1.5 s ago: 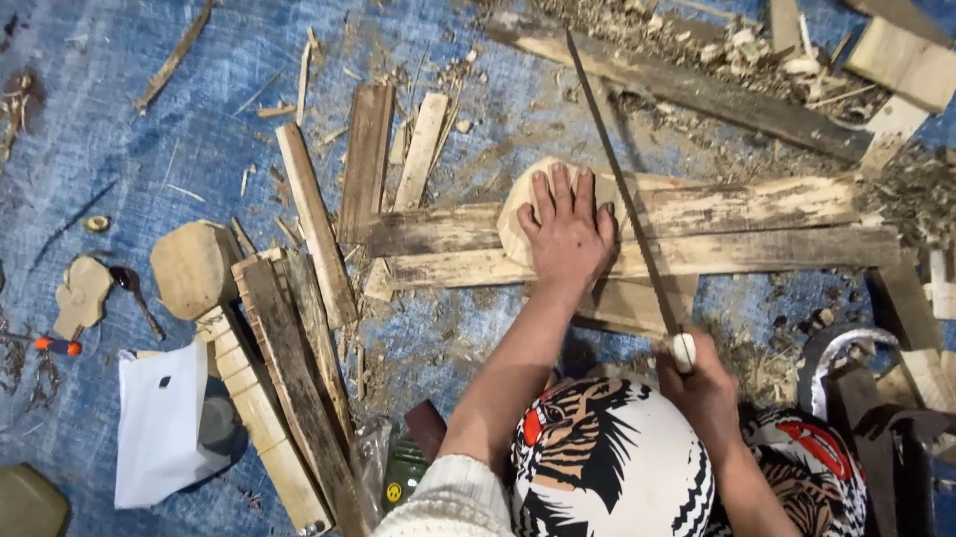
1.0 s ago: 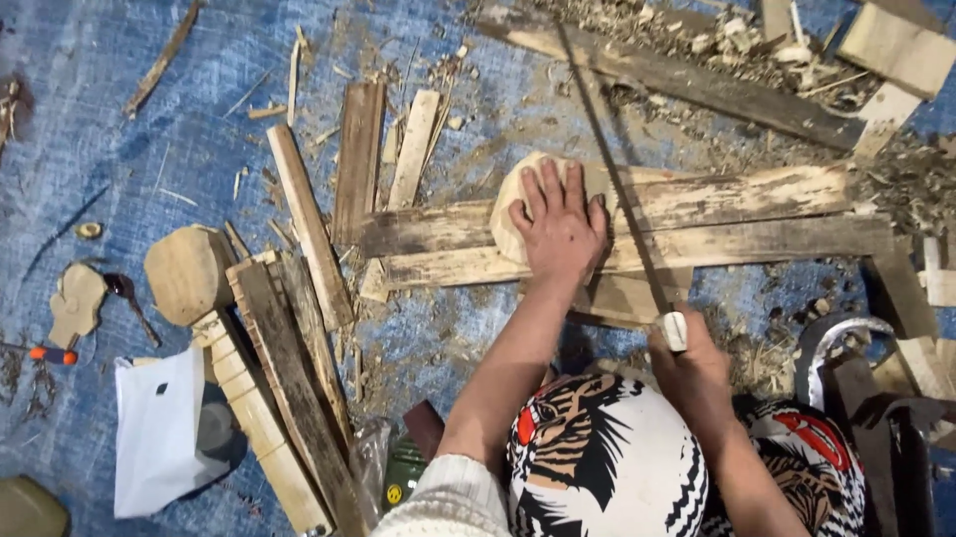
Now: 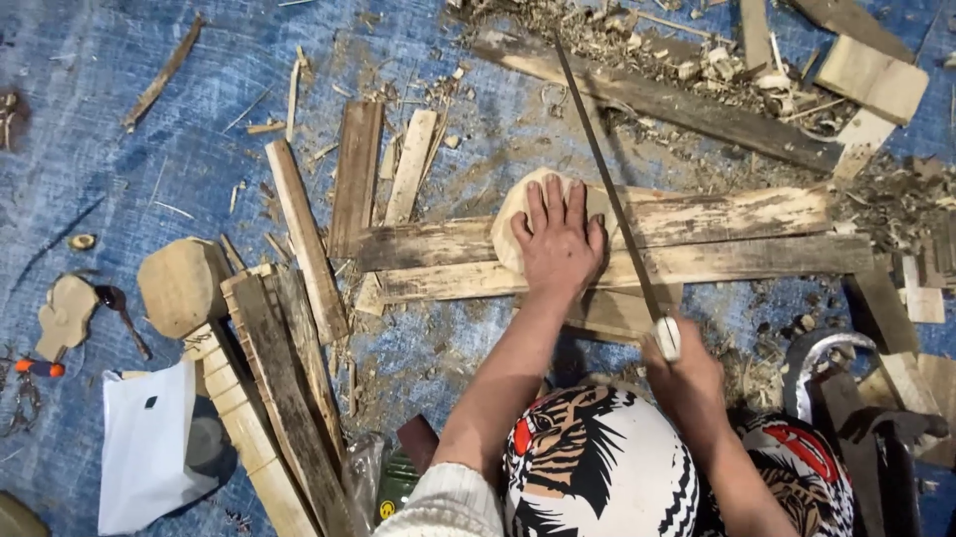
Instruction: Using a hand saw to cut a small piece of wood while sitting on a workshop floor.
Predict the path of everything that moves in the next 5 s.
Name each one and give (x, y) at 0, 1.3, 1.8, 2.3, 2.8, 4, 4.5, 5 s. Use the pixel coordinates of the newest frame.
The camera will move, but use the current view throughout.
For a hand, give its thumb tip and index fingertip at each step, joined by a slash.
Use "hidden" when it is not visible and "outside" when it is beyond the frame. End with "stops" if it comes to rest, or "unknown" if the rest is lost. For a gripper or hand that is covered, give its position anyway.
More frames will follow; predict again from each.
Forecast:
hand saw with black handle: (617, 209) (617, 213) (623, 216) (618, 210) (631, 217) (633, 216) (624, 205) (621, 184)
right hand: (639, 337)/(658, 316) (643, 337)/(660, 317) (652, 356)/(668, 323) (653, 347)/(670, 324) (662, 365)/(675, 332) (655, 358)/(669, 326) (642, 339)/(662, 320) (642, 314)/(659, 299)

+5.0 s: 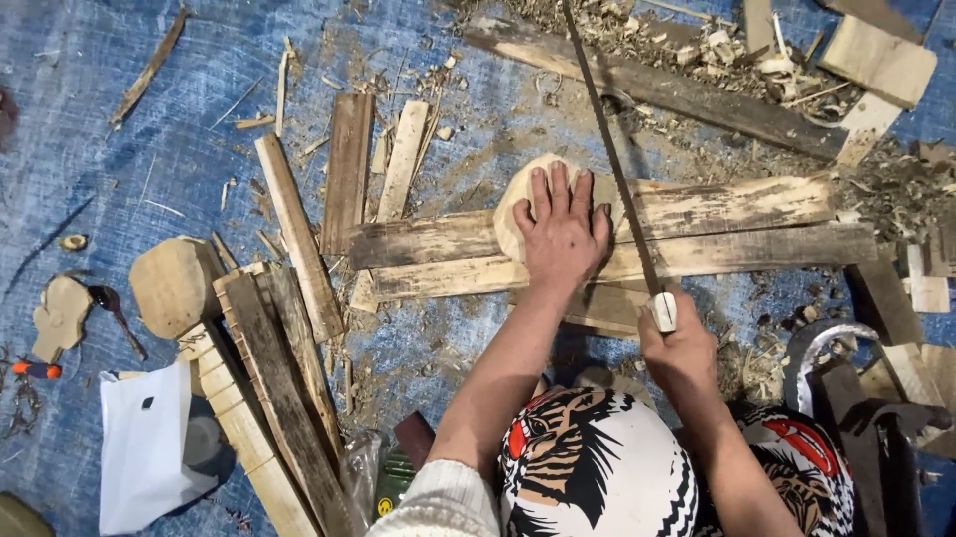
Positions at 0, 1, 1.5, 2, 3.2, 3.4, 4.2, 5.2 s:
hand saw with black handle: (618, 173) (624, 210) (630, 222) (632, 214) (621, 190) (631, 213) (628, 210) (638, 229)
right hand: (640, 307)/(657, 291) (640, 346)/(660, 328) (652, 358)/(665, 330) (656, 355)/(666, 333) (636, 318)/(652, 306) (648, 358)/(668, 336) (655, 353)/(666, 332) (660, 357)/(668, 344)

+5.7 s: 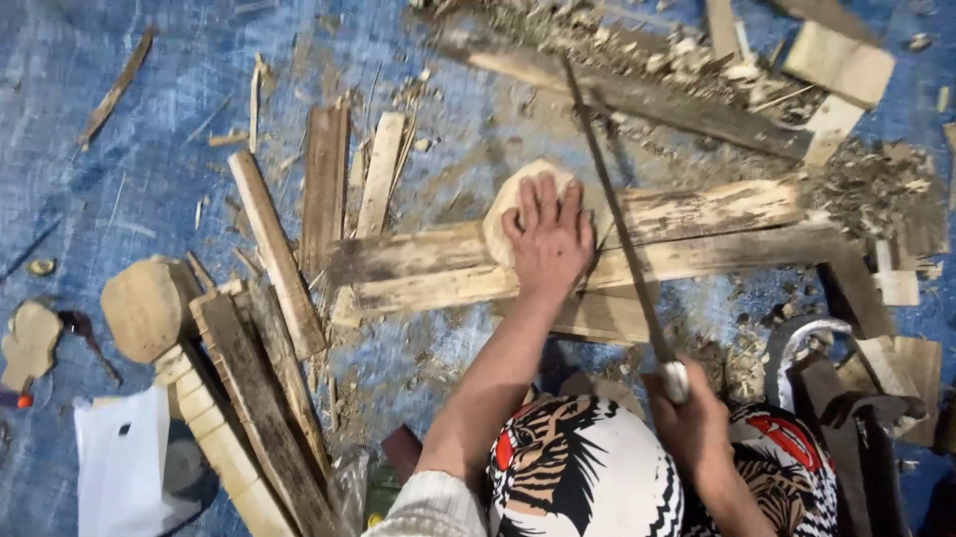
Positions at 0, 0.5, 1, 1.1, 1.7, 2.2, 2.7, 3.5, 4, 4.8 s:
hand saw with black handle: (623, 237) (632, 247) (626, 241) (628, 228) (612, 225) (601, 218) (600, 190) (615, 228) (617, 226) (597, 199)
rounded pale wood piece: (538, 215) (544, 219) (539, 216) (541, 211) (535, 226) (526, 231) (532, 223) (532, 226) (534, 220) (529, 217)
left hand: (586, 207)/(573, 179) (590, 218)/(574, 186) (581, 210)/(574, 184) (585, 212)/(578, 187) (579, 224)/(561, 187) (580, 226)/(550, 184) (582, 221)/(568, 186) (581, 225)/(561, 185) (583, 220)/(560, 181) (577, 217)/(562, 181)
right hand: (640, 362)/(657, 342) (653, 382)/(665, 357) (644, 366)/(663, 348) (652, 375)/(650, 366) (638, 376)/(648, 348) (637, 363)/(654, 328) (618, 322)/(636, 303) (649, 369)/(663, 338) (643, 365)/(651, 353) (624, 337)/(639, 313)

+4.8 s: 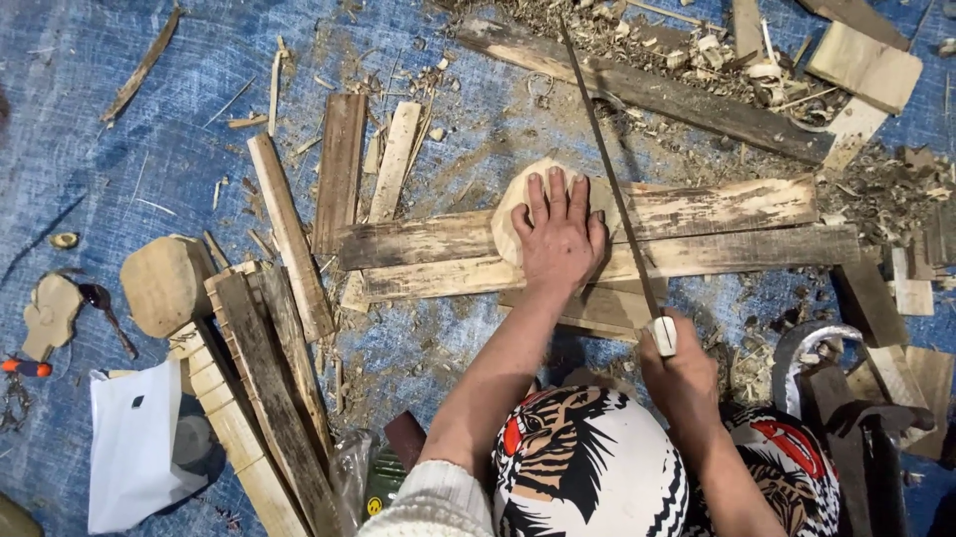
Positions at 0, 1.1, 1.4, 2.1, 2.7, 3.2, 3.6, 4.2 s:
hand saw with black handle: (617, 197) (647, 200) (649, 209) stops
rounded pale wood piece: (547, 213) (553, 205) (544, 211) (552, 216) (557, 215) (568, 217) (572, 217) (577, 215)
curved metal sickle: (784, 373) (784, 373) (784, 373) (799, 399) (788, 399) (797, 405) (822, 386) (806, 381)
left hand: (595, 215)/(581, 179) (606, 222)/(597, 181) (602, 219)/(591, 189) (616, 235)/(590, 198) (622, 235)/(596, 200) (635, 238)/(610, 202) (638, 238)/(609, 202) (612, 216)/(599, 192)
right hand: (636, 337)/(652, 314) (649, 318)/(658, 297) (620, 328)/(634, 306) (811, 432)/(828, 429) (788, 469)/(815, 460) (798, 480)/(824, 471) (801, 423)/(833, 419) (658, 372)/(674, 317)

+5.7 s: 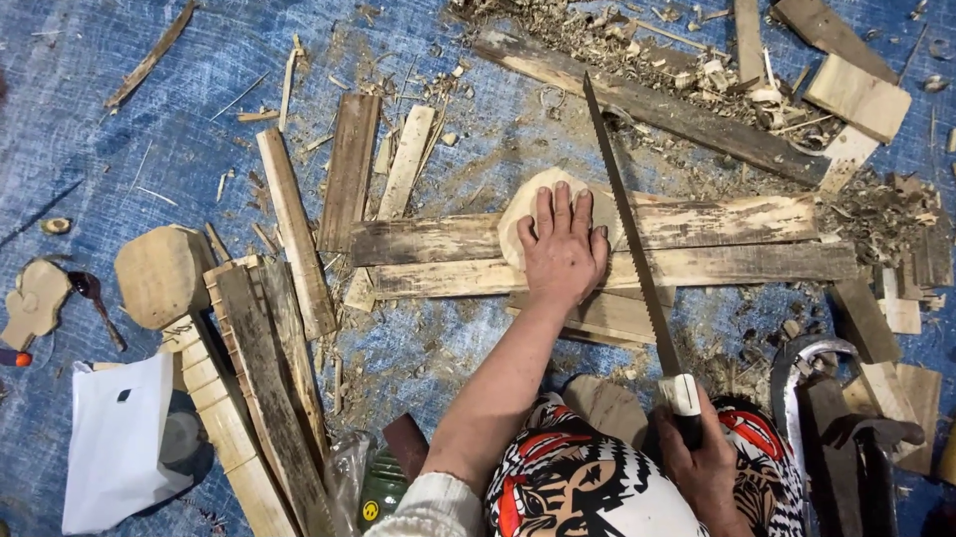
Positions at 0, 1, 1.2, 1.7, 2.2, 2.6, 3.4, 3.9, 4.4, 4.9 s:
hand saw with black handle: (639, 261) (632, 231) (632, 229) (633, 232) (628, 212) (642, 221) (640, 243) (628, 211) (628, 218) (629, 228)
right hand: (662, 426)/(695, 383) (654, 382)/(681, 343) (652, 382)/(682, 343) (654, 374)/(671, 340) (651, 365)/(683, 328) (662, 375)/(687, 336) (663, 391)/(690, 349) (654, 368)/(683, 328) (638, 352)/(671, 323) (638, 376)/(673, 340)

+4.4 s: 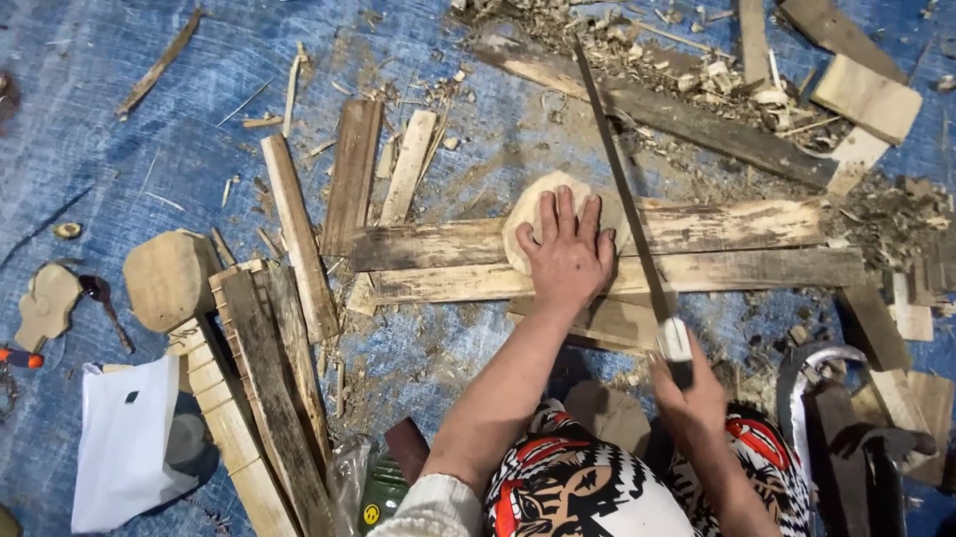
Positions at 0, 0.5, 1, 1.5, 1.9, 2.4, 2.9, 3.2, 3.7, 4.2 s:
hand saw with black handle: (633, 219) (636, 230) (625, 191) (624, 184) (628, 201) stops
left hand: (604, 225)/(592, 194) (605, 228)/(591, 198) (606, 230)/(594, 202) (611, 231)/(595, 198) (608, 230)/(594, 199) (607, 234)/(593, 199) (622, 248)/(598, 200) (623, 258)/(599, 201) stops
right hand: (644, 355)/(678, 325) (644, 378)/(679, 342) (639, 334)/(665, 300) (638, 331)/(667, 298) (639, 336)/(669, 306) (639, 336)/(669, 308) (634, 333)/(664, 300) (648, 331)/(671, 300) stops

